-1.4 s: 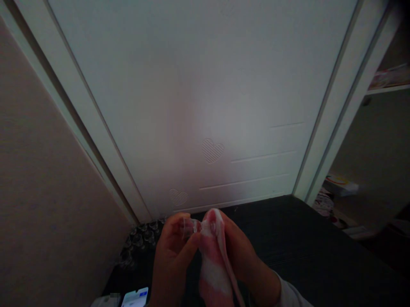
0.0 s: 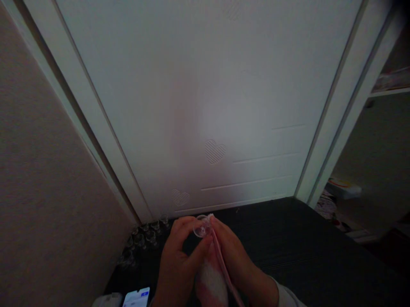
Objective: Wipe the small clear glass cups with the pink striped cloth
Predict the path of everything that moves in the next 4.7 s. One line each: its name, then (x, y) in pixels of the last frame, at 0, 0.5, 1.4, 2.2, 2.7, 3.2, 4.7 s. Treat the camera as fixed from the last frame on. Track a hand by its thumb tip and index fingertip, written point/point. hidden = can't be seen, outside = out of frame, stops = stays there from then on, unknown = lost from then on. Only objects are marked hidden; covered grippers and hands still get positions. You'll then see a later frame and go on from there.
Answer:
small clear stemmed glass: (202, 228) (172, 218) (167, 210) (185, 216) (196, 226) (211, 237) (214, 243)
pink and white striped cloth: (213, 271) (210, 257) (214, 252) (220, 244) (222, 234) (227, 237) (227, 248)
left hand: (207, 235)/(208, 229) (171, 214)/(175, 214) (174, 212)/(171, 211) (192, 220)/(194, 221) (200, 229)/(203, 230) (204, 245)/(209, 243) (203, 243)/(210, 243)
right hand: (209, 215)/(200, 231) (210, 213)/(201, 229) (216, 208)/(209, 223) (224, 202)/(218, 215) (231, 198)/(221, 212) (237, 204)/(223, 211) (216, 237)/(222, 238)

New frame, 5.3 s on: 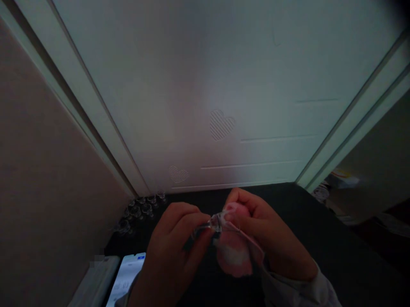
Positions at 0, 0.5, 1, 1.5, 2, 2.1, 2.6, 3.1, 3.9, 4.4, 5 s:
small clear stemmed glass: (217, 223) (205, 220) (204, 212) (202, 215) (189, 214) (191, 215) (197, 224) (206, 236) (217, 231) (223, 231) (226, 227)
pink and white striped cloth: (236, 240) (238, 221) (232, 226) (230, 217) (204, 216) (207, 216) (219, 221) (228, 231) (227, 226) (228, 235) (232, 232)
left hand: (202, 221)/(211, 225) (201, 227)/(202, 232) (205, 218)/(203, 224) (202, 220)/(201, 228) (191, 219)/(191, 214) (190, 222)/(192, 215) (205, 233)/(207, 217) (214, 238)/(212, 235) (218, 236)/(219, 231) (237, 242)/(225, 244) (217, 231)/(223, 251)
right hand: (218, 215)/(228, 216) (249, 171)/(239, 183) (239, 195)/(216, 203) (238, 183)/(233, 183) (202, 222)/(206, 197) (202, 226)/(207, 200) (210, 232)/(228, 213) (221, 234)/(235, 225) (233, 192)/(226, 196) (225, 193)/(225, 193) (231, 192)/(231, 188)

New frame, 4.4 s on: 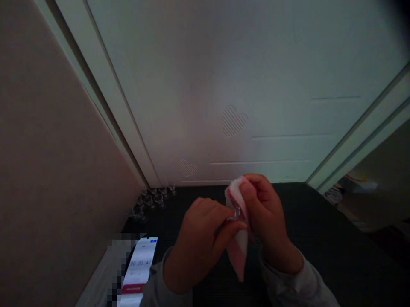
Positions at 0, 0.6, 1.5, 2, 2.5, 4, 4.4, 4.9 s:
small clear stemmed glass: (234, 214) (237, 211) (232, 201) (232, 198) (219, 192) (211, 198) (228, 197) (229, 196)
pink and white striped cloth: (238, 219) (242, 217) (242, 218) (243, 219) (241, 213) (231, 207) (237, 217) (247, 217)
left hand: (249, 220)/(236, 226) (230, 214)/(234, 231) (220, 199)/(228, 219) (226, 214)/(226, 198) (208, 197)/(201, 190) (202, 182)/(210, 212) (216, 192)/(218, 223) (216, 192)/(218, 226)
right hand: (237, 183)/(236, 184) (243, 183)/(243, 179) (239, 188)/(240, 178) (243, 181)/(244, 177) (231, 195)/(240, 174) (222, 203)/(234, 184) (236, 193)/(240, 184) (267, 195)/(249, 179)

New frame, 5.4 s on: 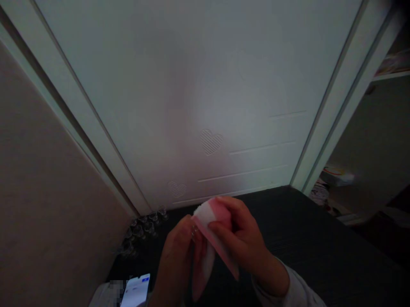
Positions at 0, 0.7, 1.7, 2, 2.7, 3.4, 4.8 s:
small clear stemmed glass: (195, 227) (202, 224) (205, 231) (211, 232) (204, 219) (202, 222) (201, 217)
pink and white striped cloth: (212, 235) (217, 236) (219, 228) (221, 224) (216, 222) (217, 230) (220, 218)
left hand: (190, 220)/(198, 247) (191, 224)/(199, 252) (209, 236)/(210, 248) (219, 238)/(219, 244) (200, 227)/(207, 221) (199, 223)/(204, 223) (196, 224)/(202, 237)
right hand: (210, 221)/(209, 202) (218, 213)/(219, 200) (216, 215)/(221, 201) (223, 206)/(222, 202) (218, 212)/(217, 199) (215, 212)/(214, 202) (231, 196)/(221, 192)

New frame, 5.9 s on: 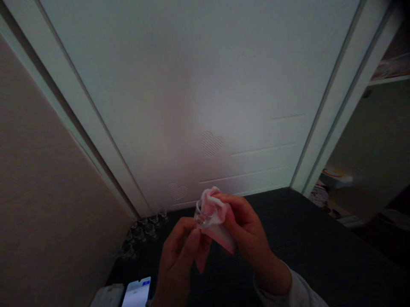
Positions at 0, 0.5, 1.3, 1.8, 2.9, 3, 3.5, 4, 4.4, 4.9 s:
small clear stemmed glass: (201, 218) (207, 227) (203, 217) (203, 224) (205, 222) (205, 219) (199, 220) stops
pink and white striped cloth: (215, 220) (220, 216) (217, 221) (217, 228) (225, 241) (225, 239) (223, 248) (225, 251) stops
left hand: (197, 225)/(206, 237) (197, 235)/(207, 253) (203, 222)/(207, 241) (203, 226)/(205, 249) (203, 219)/(205, 246) (203, 219)/(207, 231) (202, 221)/(202, 219) (205, 225)/(205, 219) stops
right hand: (221, 212)/(217, 202) (218, 199)/(219, 202) (222, 209)/(213, 200) (226, 209)/(209, 204) (218, 218)/(209, 220) (214, 219)/(209, 222) (210, 219)/(198, 219) (211, 216)/(202, 219) (208, 219)/(203, 226) (210, 220)/(203, 224)

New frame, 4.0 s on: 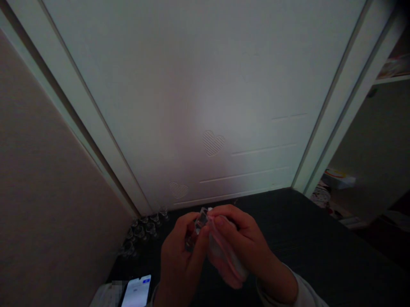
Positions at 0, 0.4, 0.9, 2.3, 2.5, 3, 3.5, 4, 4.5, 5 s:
pink and white striped cloth: (224, 252) (224, 249) (224, 251) (215, 255) (216, 254) (218, 249) (212, 231) (217, 246) (219, 251) (221, 251)
left hand: (205, 226)/(205, 220) (204, 225)/(206, 219) (204, 225)/(207, 219) (196, 229)/(199, 218) (200, 231)/(201, 221) (203, 226)/(199, 219) (196, 223)/(200, 224) (203, 225)/(198, 213) (194, 227)/(197, 229) (200, 224)/(199, 218)
right hand: (211, 218)/(202, 220) (208, 220)/(203, 227) (210, 222)/(203, 225) (206, 222)/(200, 227) (208, 224)/(201, 232) (209, 227)/(201, 234) (207, 234)/(199, 244) (208, 218)/(204, 226) (208, 212)/(207, 221) (208, 215)/(206, 224)

